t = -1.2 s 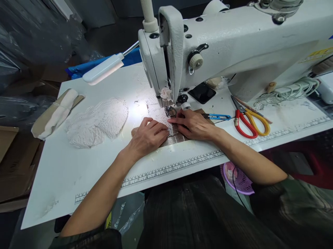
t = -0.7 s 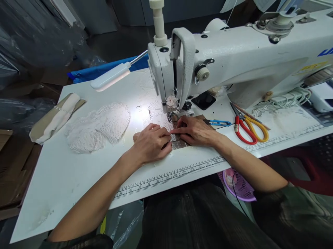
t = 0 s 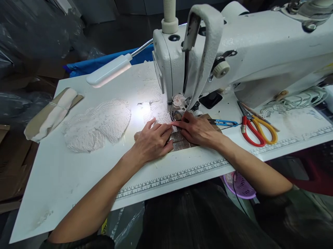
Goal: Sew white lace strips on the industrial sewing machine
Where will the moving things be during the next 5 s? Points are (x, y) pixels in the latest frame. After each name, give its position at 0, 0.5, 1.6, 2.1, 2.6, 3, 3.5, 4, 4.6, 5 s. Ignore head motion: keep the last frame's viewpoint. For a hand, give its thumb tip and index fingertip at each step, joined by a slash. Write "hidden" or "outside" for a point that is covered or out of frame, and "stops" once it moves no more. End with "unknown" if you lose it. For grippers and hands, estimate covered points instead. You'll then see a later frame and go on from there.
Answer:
white lace piece: (161, 114) (160, 111) stops
white scalloped lace piece: (116, 119) (116, 119) (116, 119) (116, 119) (113, 122) (152, 132) (185, 172) (175, 141) (175, 141) (164, 150)
left hand: (172, 140)/(174, 132) (173, 137)/(175, 127) (174, 135)/(173, 119) (173, 136)/(168, 120) (115, 124)/(114, 130) (158, 142)/(158, 144) (177, 185)/(188, 177) (160, 110)/(162, 107) (160, 124)/(161, 113) (164, 147)/(159, 130)
right hand: (181, 129)/(173, 124) (182, 130)/(174, 125) (187, 123)/(185, 118) (188, 125)/(186, 122) (187, 126)/(183, 119) (182, 144)/(173, 142) (197, 157)/(201, 166) (194, 128)/(189, 130) (191, 131)/(194, 134) (170, 141)/(163, 134)

